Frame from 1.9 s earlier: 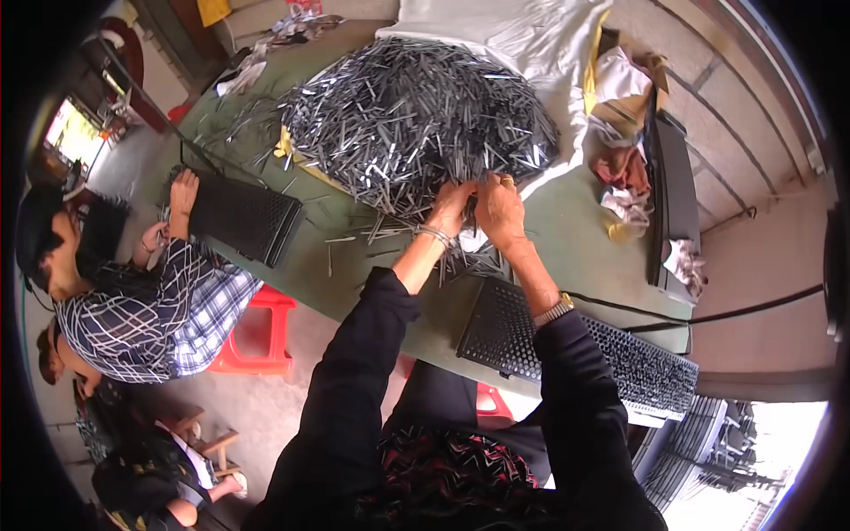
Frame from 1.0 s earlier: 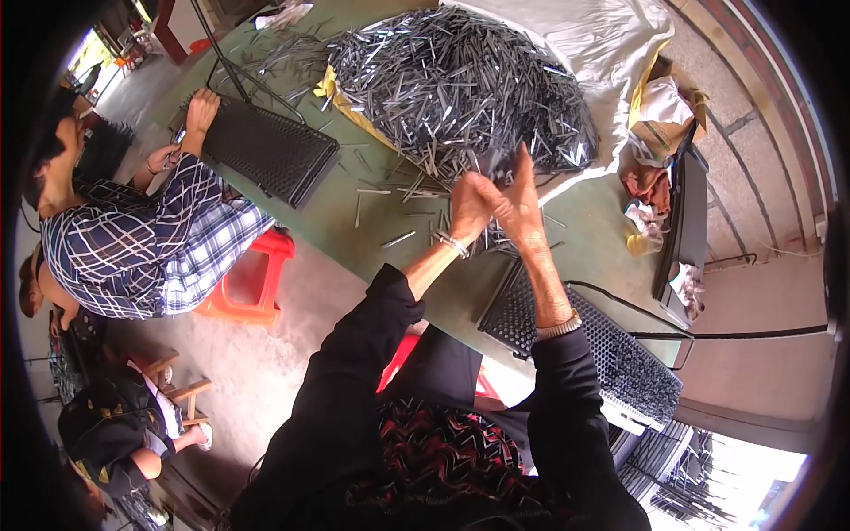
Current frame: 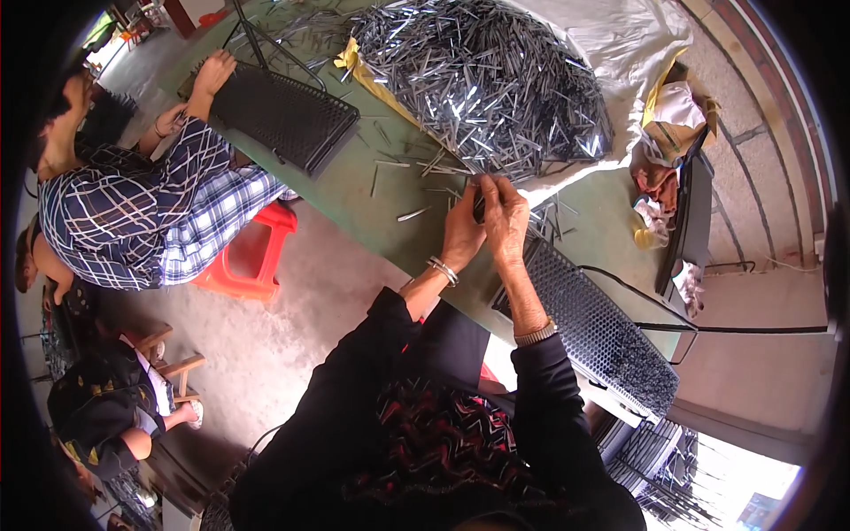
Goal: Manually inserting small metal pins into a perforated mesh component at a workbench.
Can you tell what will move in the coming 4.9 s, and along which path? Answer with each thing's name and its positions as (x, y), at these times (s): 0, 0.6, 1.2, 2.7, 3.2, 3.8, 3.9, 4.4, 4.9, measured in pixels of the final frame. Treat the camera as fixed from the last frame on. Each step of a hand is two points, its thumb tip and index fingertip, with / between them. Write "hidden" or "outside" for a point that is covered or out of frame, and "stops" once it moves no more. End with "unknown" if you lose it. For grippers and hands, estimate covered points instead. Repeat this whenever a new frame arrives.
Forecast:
bundle of metal pins: (481, 203) (489, 203) (486, 209) (483, 207) (469, 216) (488, 223) (490, 227) (485, 220) (481, 219)
left hand: (496, 207)/(483, 185) (491, 176)/(496, 179) (493, 174)/(497, 177) (504, 217)/(503, 217) (489, 219)/(484, 206) (492, 196)/(498, 205) (494, 191)/(508, 199) (493, 198)/(497, 196) (495, 210)/(501, 206)
right hand: (484, 179)/(478, 184) (532, 158)/(524, 157) (499, 201)/(498, 189) (504, 198)/(496, 200) (468, 208)/(468, 203) (525, 172)/(517, 154) (513, 183)/(508, 166) (532, 202)/(519, 193) (497, 221)/(502, 191)

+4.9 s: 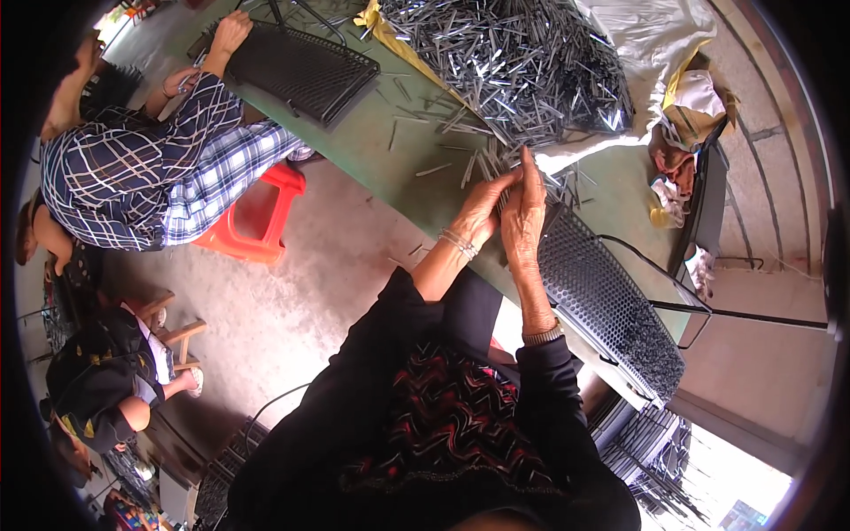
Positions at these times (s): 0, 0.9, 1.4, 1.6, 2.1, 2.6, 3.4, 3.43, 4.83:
bundle of metal pins: (502, 179) (517, 183) (515, 176) (514, 183) (515, 182) (506, 193) (514, 207) (513, 205) (527, 254)
left hand: (516, 172)/(522, 169) (515, 196)/(509, 182) (525, 181)/(512, 171) (531, 171)/(528, 183) (532, 175)/(531, 176) (520, 200)/(512, 189) (525, 168)/(536, 183) (524, 167)/(535, 180) (554, 258)/(553, 260)
right hand: (518, 182)/(525, 152) (506, 196)/(516, 199) (534, 176)/(535, 176) (562, 160)/(558, 161) (547, 177)/(545, 173) (501, 189)/(503, 174) (539, 182)/(539, 170) (535, 186)/(536, 173) (560, 216)/(550, 218)

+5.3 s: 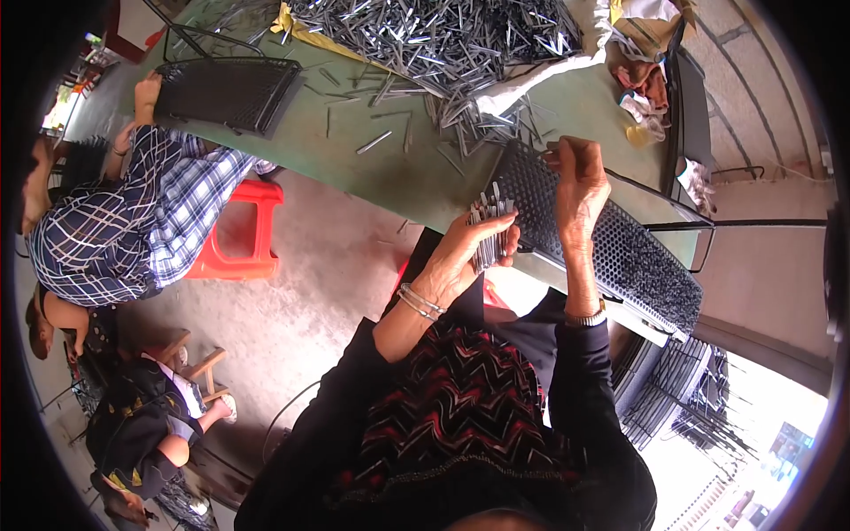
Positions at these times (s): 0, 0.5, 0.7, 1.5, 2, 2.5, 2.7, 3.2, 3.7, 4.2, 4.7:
bundle of metal pins: (490, 228) (499, 232) (499, 231) (503, 230) (503, 228) (500, 225) (502, 224) (504, 222) (507, 219) (511, 227) (506, 229)
left hand: (511, 218)/(518, 220) (519, 221)/(528, 220) (520, 222)/(525, 223) (530, 225)/(530, 223) (519, 215)/(526, 214) (521, 214)/(522, 213) (526, 214)/(526, 214) (527, 212)/(528, 213) (515, 199)/(526, 202) (532, 219)/(538, 221) (531, 222)/(534, 220)
right hand: (564, 145)/(560, 143) (550, 141)/(550, 137) (547, 144)/(547, 139) (534, 210)/(529, 212) (578, 164)/(576, 163) (538, 151)/(539, 143) (539, 159)/(541, 153) (548, 196)/(546, 196) (535, 238)/(535, 226) (557, 208)/(552, 205) (561, 203)/(556, 204)

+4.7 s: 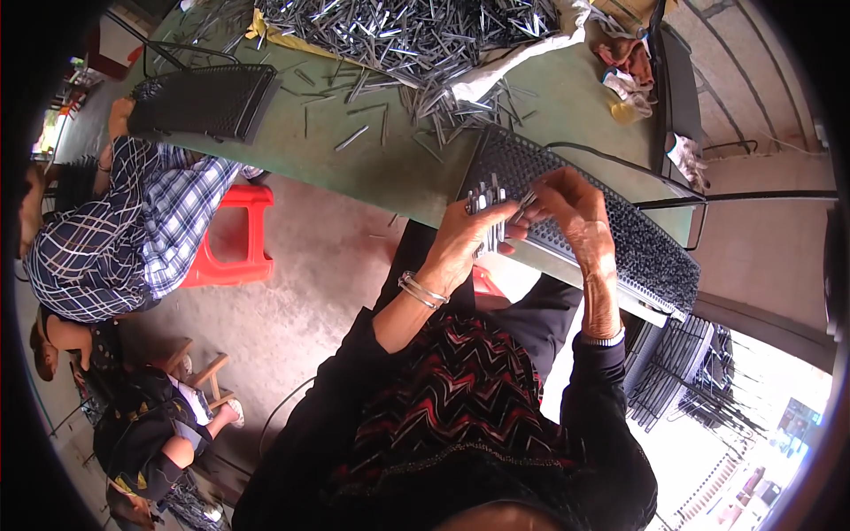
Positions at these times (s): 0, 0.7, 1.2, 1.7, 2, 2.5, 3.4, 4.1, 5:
single metal pin: (526, 202) (522, 138) (524, 139) hidden hidden hidden hidden hidden hidden
single metal pin: hidden hidden hidden hidden (516, 196) (528, 188) (538, 149) stops
right hand: (542, 185)/(537, 186) (537, 131)/(538, 130) (529, 139)/(532, 133) (522, 195)/(518, 196) (524, 198)/(522, 195) (547, 175)/(543, 174) (545, 148)/(546, 143) stops

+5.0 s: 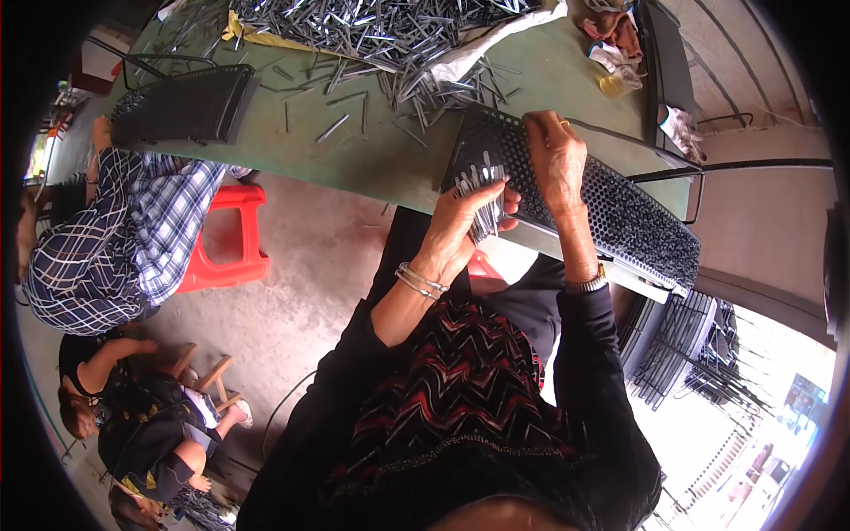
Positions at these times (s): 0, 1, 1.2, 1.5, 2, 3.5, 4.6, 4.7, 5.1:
bundle of metal pins: (482, 199) (494, 203) (497, 203) (493, 200) (492, 202) (505, 213) stops
single metal pin: hidden (544, 163) (554, 131) (545, 127) (538, 123) hidden hidden hidden hidden
single metal pin: hidden hidden hidden hidden hidden hidden (535, 189) (554, 162) (553, 138)
left hand: (501, 182)/(507, 180) (518, 185)/(520, 186) (519, 187)/(523, 187) (513, 184)/(517, 185) (513, 189)/(515, 188) (522, 195)/(529, 196) (535, 208)/(530, 209) (534, 208)/(531, 210) (532, 201)/(536, 199)
right hand: (529, 124)/(530, 118) (569, 148)/(567, 145) (567, 126)/(567, 123) (556, 122)/(555, 118) (547, 123)/(547, 117) (564, 129)/(565, 128) (549, 171)/(543, 171) (571, 154)/(566, 153) (559, 138)/(559, 133)

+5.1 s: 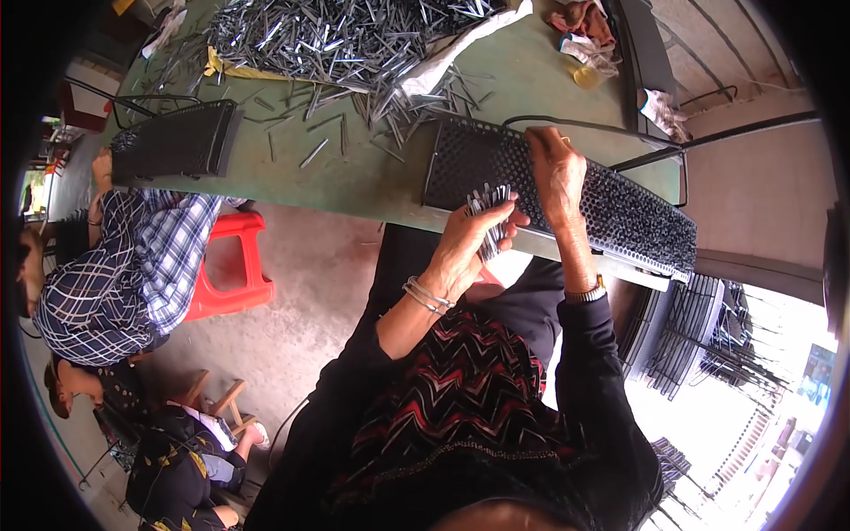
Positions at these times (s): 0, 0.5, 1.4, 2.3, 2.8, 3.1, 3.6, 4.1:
single metal pin: hidden hidden (527, 183) (530, 195) (543, 138) (537, 142) hidden hidden
right hand: (534, 136)/(534, 132) (524, 190)/(521, 195) (539, 185)/(536, 180) (544, 177)/(538, 179) (560, 134)/(557, 127) (548, 140)/(546, 131) (531, 197)/(526, 193) (576, 151)/(572, 146)

